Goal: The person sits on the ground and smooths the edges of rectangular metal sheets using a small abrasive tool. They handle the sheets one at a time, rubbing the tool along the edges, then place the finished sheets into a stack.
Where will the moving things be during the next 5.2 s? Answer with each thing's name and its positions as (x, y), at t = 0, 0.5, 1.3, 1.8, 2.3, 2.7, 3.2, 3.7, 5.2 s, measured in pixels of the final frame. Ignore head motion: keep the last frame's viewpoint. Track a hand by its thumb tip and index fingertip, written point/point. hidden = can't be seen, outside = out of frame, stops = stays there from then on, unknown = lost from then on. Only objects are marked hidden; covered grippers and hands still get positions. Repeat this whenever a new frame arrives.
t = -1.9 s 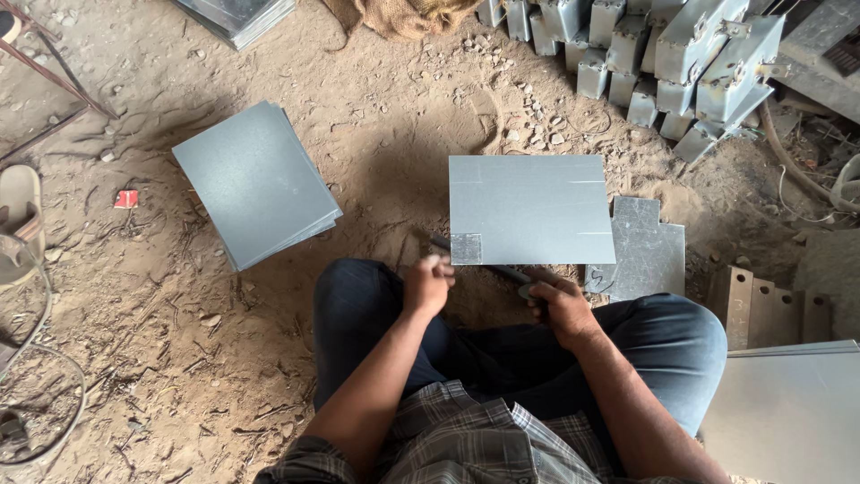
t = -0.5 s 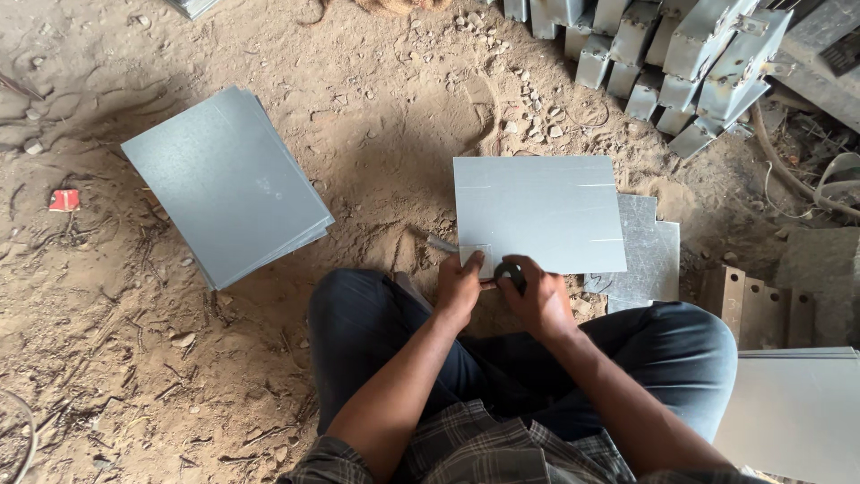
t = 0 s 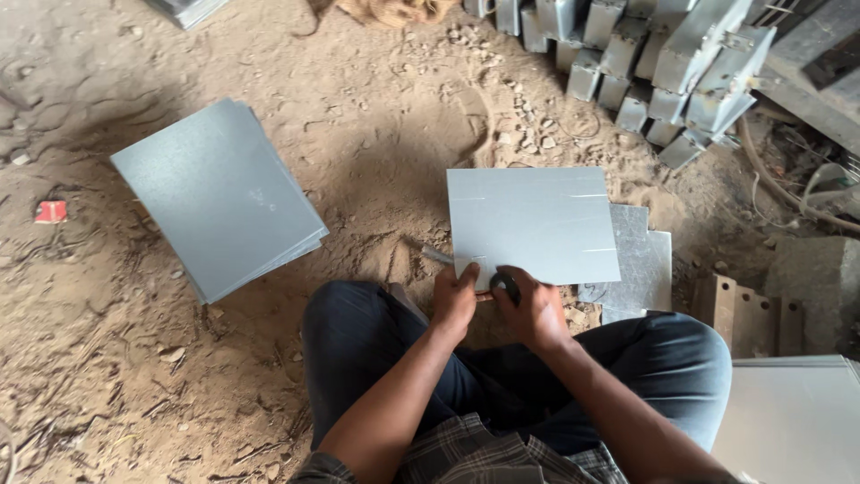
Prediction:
small dark abrasive disc: (504, 286) (502, 275) (502, 282) (504, 287) (502, 298) (501, 268) (500, 262) (500, 261) (498, 238)
right hand: (494, 285)/(500, 264) (495, 278)/(499, 258) (496, 282)/(501, 263) (494, 284)/(500, 264) (494, 305)/(498, 279) (493, 268)/(501, 250) (496, 264)/(499, 247) (495, 260)/(499, 243) (493, 246)/(489, 228)

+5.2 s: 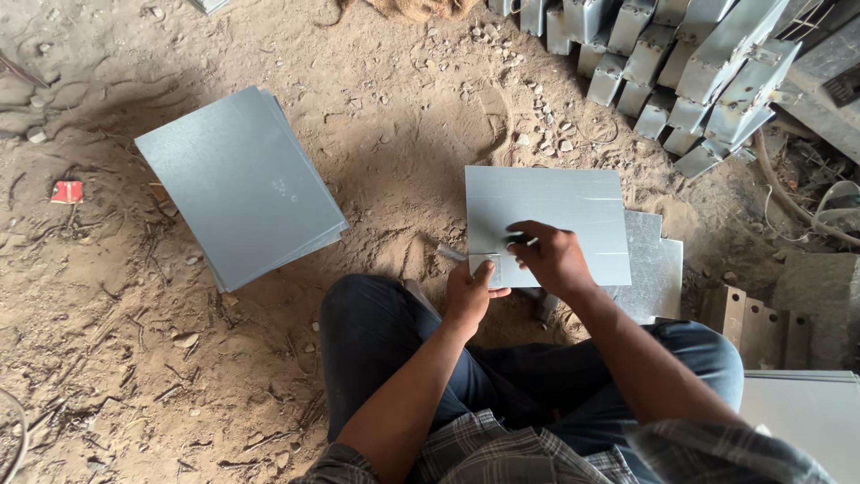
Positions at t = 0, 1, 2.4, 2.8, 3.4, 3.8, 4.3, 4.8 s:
grey rectangular metal sheet: (547, 226) (543, 224) (537, 223) (536, 222) (551, 229) (553, 236) (575, 245) (560, 251)
small square metal template: (485, 269) (478, 270) (471, 265) (466, 266) (469, 268) (464, 272) (480, 275) (464, 280)
small dark abrasive disc: (519, 239) (461, 246) (471, 242) (463, 243) (576, 317) (592, 323) (611, 331) (628, 338)
left hand: (489, 260)/(497, 259) (489, 258)/(498, 264) (480, 262)/(488, 261) (478, 260)/(487, 259) (486, 263)/(483, 256) (484, 282)/(474, 275) (498, 290)/(485, 279) (486, 287)/(468, 278)
right hand: (513, 247)/(510, 228) (465, 243)/(465, 240) (473, 247)/(465, 240) (475, 246)/(470, 237) (577, 331)/(576, 285) unknown

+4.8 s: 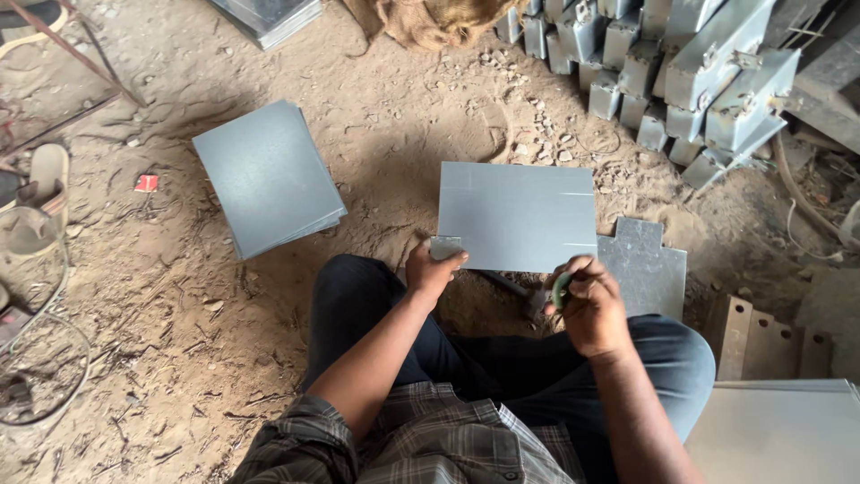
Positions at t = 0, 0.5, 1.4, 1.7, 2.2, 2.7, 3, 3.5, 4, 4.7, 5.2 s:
grey rectangular metal sheet: (517, 218) (532, 217) (628, 219) outside (858, 454) (800, 451) (829, 454) (829, 454) hidden hidden hidden
small square metal template: (446, 250) (461, 261) (465, 270) (445, 268) (466, 283) (463, 287) (459, 287) (464, 288) (332, 244) hidden hidden
small dark abrasive disc: (562, 289) (544, 299) (588, 308) (776, 387) hidden hidden hidden hidden hidden hidden hidden
left hand: (464, 256)/(452, 249) (474, 267)/(476, 262) (476, 277)/(481, 276) (454, 276)/(455, 270) (475, 289)/(475, 284) (473, 293)/(474, 288) (471, 294)/(471, 289) (472, 286)/(474, 285) (330, 224)/(331, 226) (249, 252)/(240, 246) (250, 251)/(249, 258)
right hand: (568, 284)/(566, 277) (554, 263)/(548, 288) (612, 276)/(600, 281) (801, 367)/(804, 368) outside outside outside (696, 346)/(693, 359) (538, 302)/(536, 311) (541, 295)/(542, 298) (537, 292)/(541, 292)

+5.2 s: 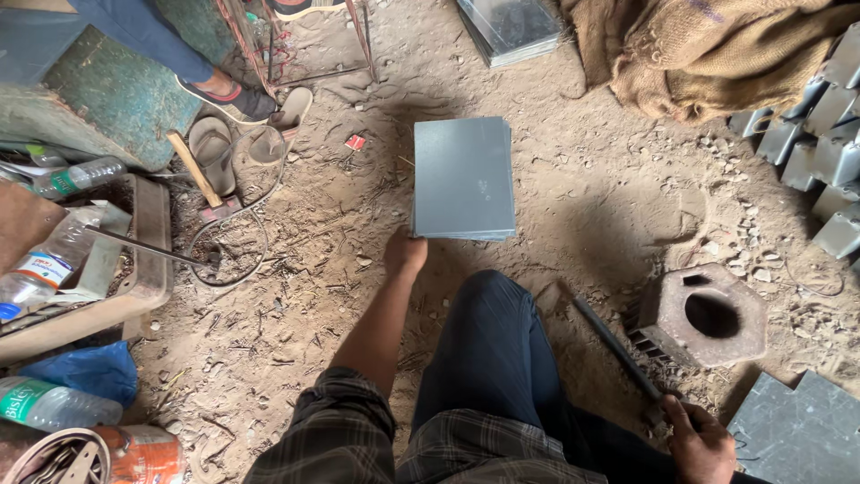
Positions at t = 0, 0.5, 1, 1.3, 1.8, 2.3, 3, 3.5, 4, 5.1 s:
left hand: (421, 232)/(415, 237) (435, 250)/(415, 228) (439, 258)/(414, 225) (446, 274)/(421, 233) (457, 256)/(426, 230) (455, 242)/(433, 232) (446, 242)/(424, 234) (446, 241)/(424, 233) (445, 240)/(427, 229) (462, 242)/(450, 237)

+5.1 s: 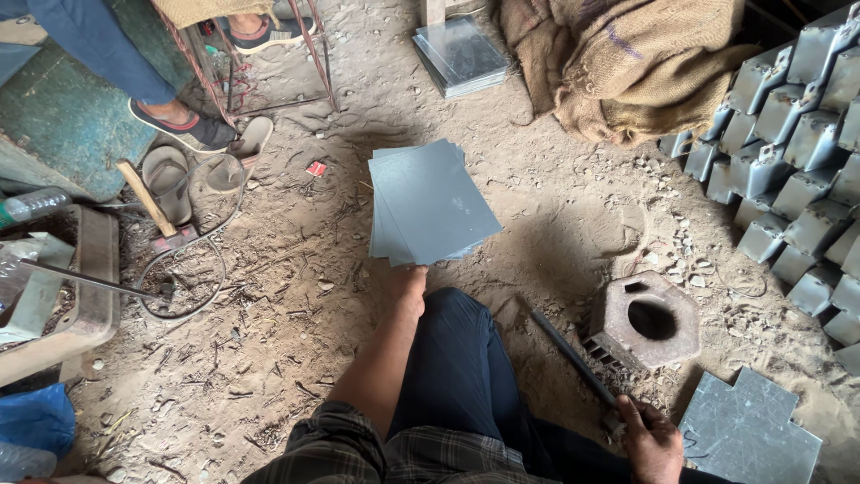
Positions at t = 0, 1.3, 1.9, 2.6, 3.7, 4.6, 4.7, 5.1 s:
grey rectangular metal sheet: (434, 202) (647, 309) (663, 329) stops
small square metal template: hidden (567, 359) (563, 342) (578, 343) (589, 362) stops
left hand: (424, 264)/(412, 259) (593, 351)/(592, 357) (589, 348)/(573, 356) (574, 343)/(565, 309) (578, 358)/(575, 357) (588, 356)/(584, 352) (588, 356)/(584, 352) (578, 380)/(577, 356)
right hand: (623, 399)/(622, 401) (716, 423)/(674, 404) (676, 417)/(662, 418) stops

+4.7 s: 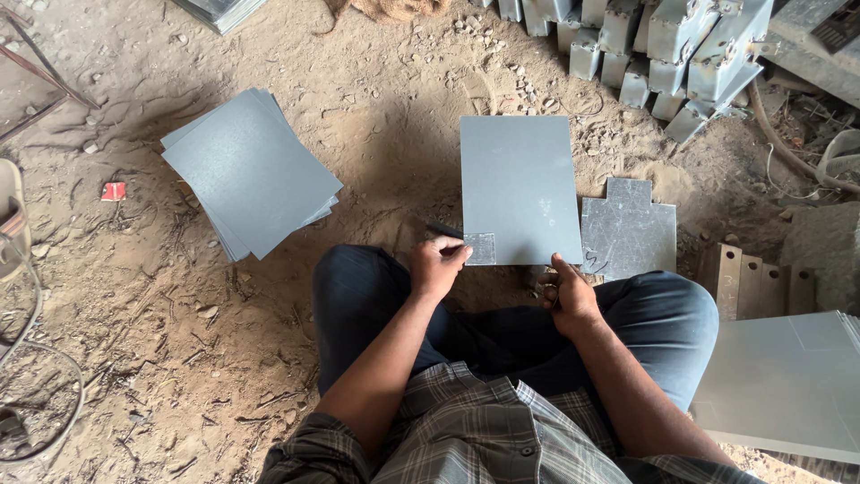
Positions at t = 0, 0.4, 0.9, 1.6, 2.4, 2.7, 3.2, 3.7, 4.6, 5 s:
small dark abrasive disc: (548, 288) (548, 290) (548, 289) (548, 287) (550, 288) (546, 286) (525, 282) (501, 223) (494, 268) (501, 251)
left hand: (470, 246)/(465, 244) (471, 271)/(461, 251) (474, 267)/(467, 249) (475, 267)/(466, 248) (462, 244)/(471, 247) (485, 236)/(490, 240) stops
right hand: (556, 256)/(548, 264) (557, 256)/(547, 263) (558, 255)/(547, 263) (558, 254)/(547, 262) (560, 255)/(552, 262) (558, 259)/(549, 268) (523, 282)/(524, 268) (494, 222)/(503, 207) (490, 269)/(493, 251) (494, 248)/(504, 233)

